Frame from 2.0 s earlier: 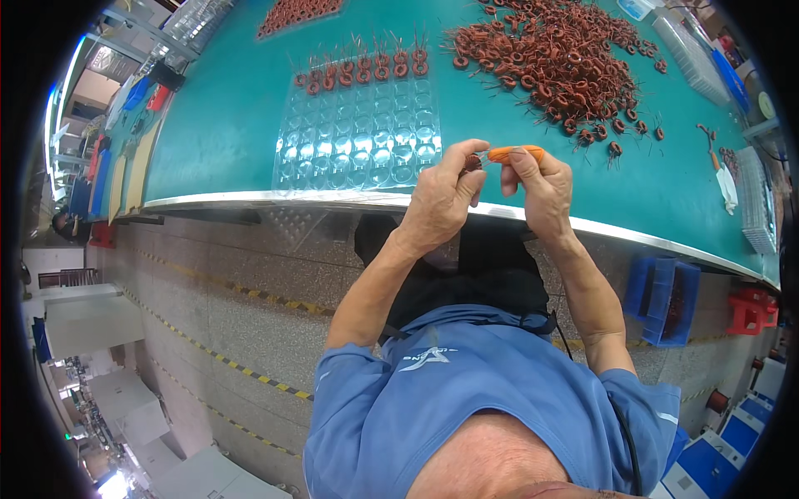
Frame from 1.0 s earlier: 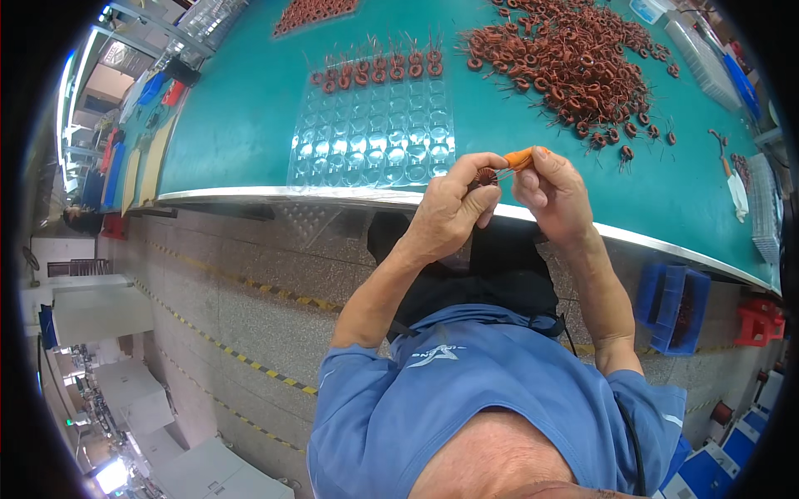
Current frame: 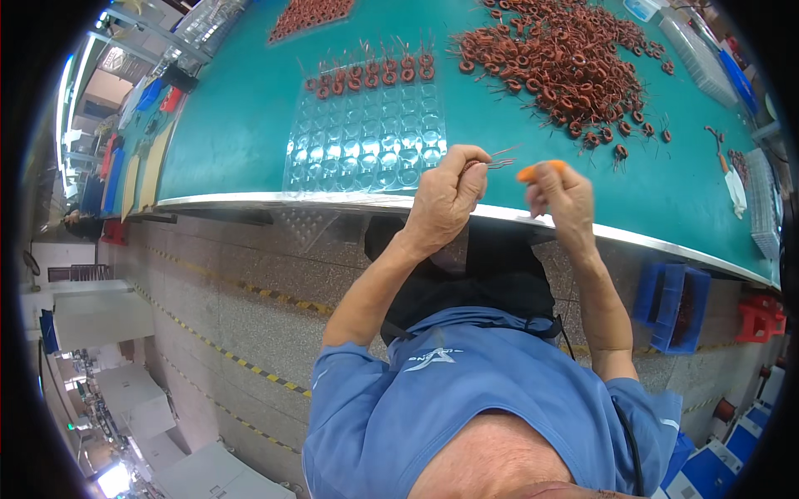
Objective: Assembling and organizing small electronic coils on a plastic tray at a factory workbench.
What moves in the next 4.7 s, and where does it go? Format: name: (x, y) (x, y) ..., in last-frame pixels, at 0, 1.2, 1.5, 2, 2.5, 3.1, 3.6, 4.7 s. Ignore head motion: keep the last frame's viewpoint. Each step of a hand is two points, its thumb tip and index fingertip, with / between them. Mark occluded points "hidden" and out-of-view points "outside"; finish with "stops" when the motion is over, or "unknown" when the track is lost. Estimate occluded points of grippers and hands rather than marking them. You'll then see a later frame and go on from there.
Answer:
copper wire ring coil: (473, 166) (504, 163) (505, 163) (441, 158) (303, 97) (306, 96) stops
left hand: (483, 165)/(486, 162) (509, 168)/(516, 142) (511, 170)/(520, 148) (454, 154)/(457, 138) (298, 95)/(298, 93) (287, 97)/(284, 90) (241, 175)/(243, 166) (403, 274)/(411, 274)
right hand: (541, 163)/(522, 175) (538, 152)/(526, 156) (528, 150)/(515, 131) (570, 131)/(572, 114) (585, 141)/(592, 120) (600, 133)/(602, 118) (658, 144)/(666, 140) (609, 158)/(614, 144)

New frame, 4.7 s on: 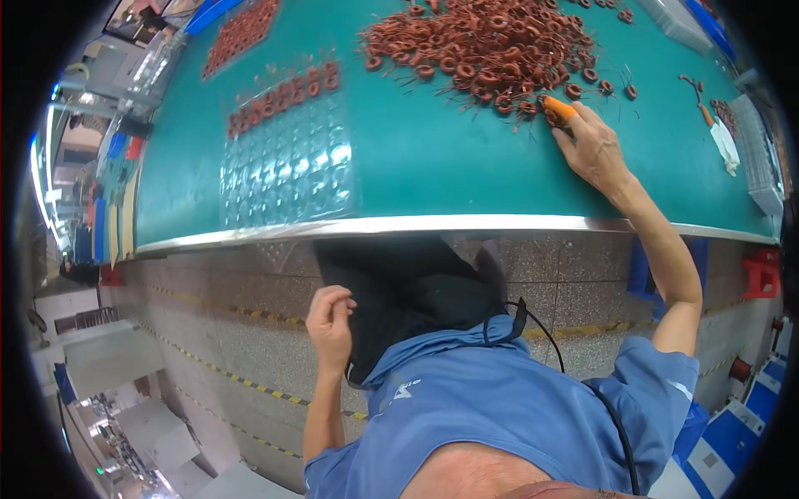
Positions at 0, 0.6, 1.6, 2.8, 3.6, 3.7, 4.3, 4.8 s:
copper wire ring coil: (553, 119) hidden (458, 152) (364, 184) (366, 207) (368, 207) (364, 206) (371, 193)
left hand: (342, 297)/(349, 295) (444, 284)/(457, 281) (451, 191)/(434, 154) (364, 160)/(390, 156) (404, 202)/(397, 177) (408, 206)/(401, 180) (392, 190)/(408, 190) (397, 182)/(398, 172)
right hand: (560, 132)/(564, 114) (563, 159)/(551, 146) (484, 122)/(482, 96) (420, 142)/(408, 140) (440, 173)/(435, 186) (447, 166)/(437, 187) (434, 176)/(430, 175) (447, 172)/(439, 183)

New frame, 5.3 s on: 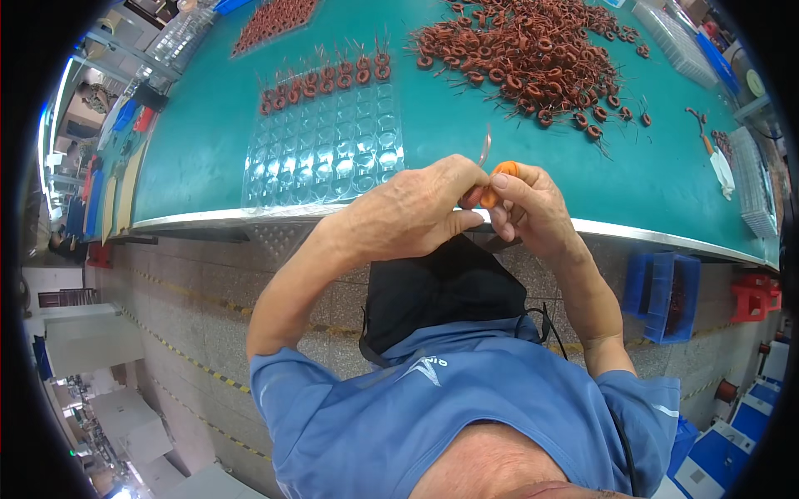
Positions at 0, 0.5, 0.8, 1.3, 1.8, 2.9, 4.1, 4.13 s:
copper wire ring coil: (473, 196) (469, 190) (467, 186) (439, 181) (257, 128) (264, 122) stops
copper wire ring coil: hidden hidden hidden hidden hidden (589, 100) (474, 167) (474, 166)
left hand: (472, 214)/(477, 184) (478, 208)/(473, 184) (467, 195)/(476, 174) (441, 176)/(447, 172) (251, 126)/(251, 125) (317, 146)/(320, 138) (487, 161)/(497, 164) (487, 161)/(498, 165)
right hand: (498, 170)/(487, 194) (491, 178)/(491, 195) (499, 169)/(492, 184) (500, 151)/(491, 142) (581, 142)/(588, 123) (587, 97)/(588, 81) (502, 146)/(503, 142) (501, 147)/(505, 142)

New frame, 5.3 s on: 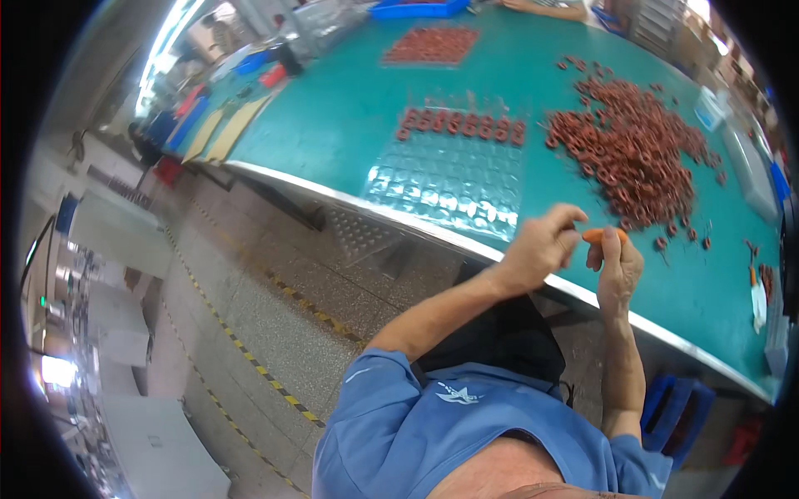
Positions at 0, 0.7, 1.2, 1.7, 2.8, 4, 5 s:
copper wire ring coil: (568, 232) (558, 262) (564, 263) (561, 238) (562, 262) (557, 252) (403, 135)
left hand: (574, 234)/(581, 220) (569, 270)/(575, 260) (572, 257)/(580, 267) (561, 239)/(573, 228) (549, 273)/(552, 265) (564, 252)/(562, 250) (399, 133)/(397, 131)
right hand: (609, 227)/(589, 235) (597, 231)/(585, 244) (605, 247)/(598, 238) (619, 234)/(604, 226) (574, 253)/(571, 263) (576, 246)/(570, 227) (639, 261)/(637, 252)

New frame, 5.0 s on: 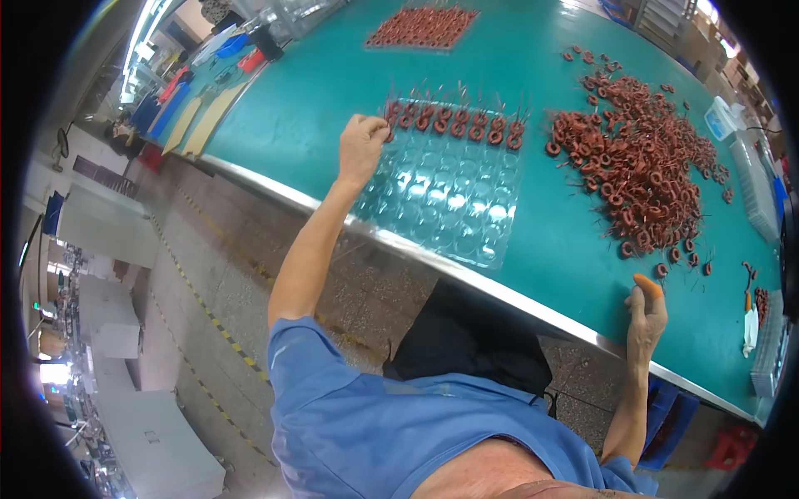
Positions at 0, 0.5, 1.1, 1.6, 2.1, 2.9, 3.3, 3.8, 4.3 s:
copper wire ring coil: hidden hidden (658, 250) (616, 277) (584, 276) (585, 272) (569, 257) (579, 292) (567, 311)
left hand: (383, 132)/(382, 128) (396, 130)/(394, 129) (424, 169)/(424, 157) (614, 251)/(623, 260) (600, 287)/(602, 279) (600, 281)/(601, 278) (586, 260)/(587, 263) (585, 294)/(595, 273) (580, 318)/(583, 309)
right hand: (636, 289)/(636, 278) (628, 251)/(644, 232) (665, 240)/(661, 236) (632, 263)/(634, 253) (622, 269)/(611, 258) (625, 277)/(619, 274) (629, 271)/(617, 260) (629, 298)/(603, 298) (611, 284)/(597, 292)

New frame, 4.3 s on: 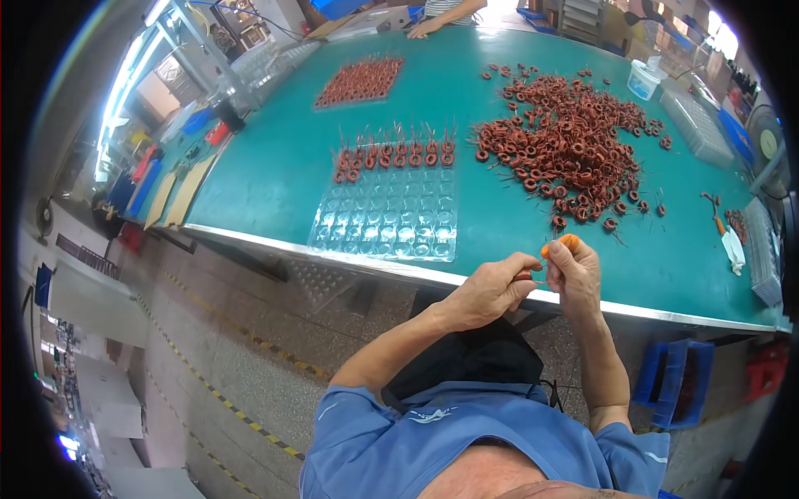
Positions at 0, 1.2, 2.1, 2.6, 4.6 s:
copper wire ring coil: (523, 276) (520, 252) (385, 223) (365, 170) (362, 176)
left hand: (534, 275)/(538, 270) (519, 276)/(514, 253) (393, 215)/(395, 212) (366, 166)/(364, 163) (525, 226)/(531, 233)
right hand: (555, 239)/(547, 252) (534, 246)/(532, 258) (565, 239)/(571, 219) (589, 240)/(593, 219) (532, 222)/(533, 200)

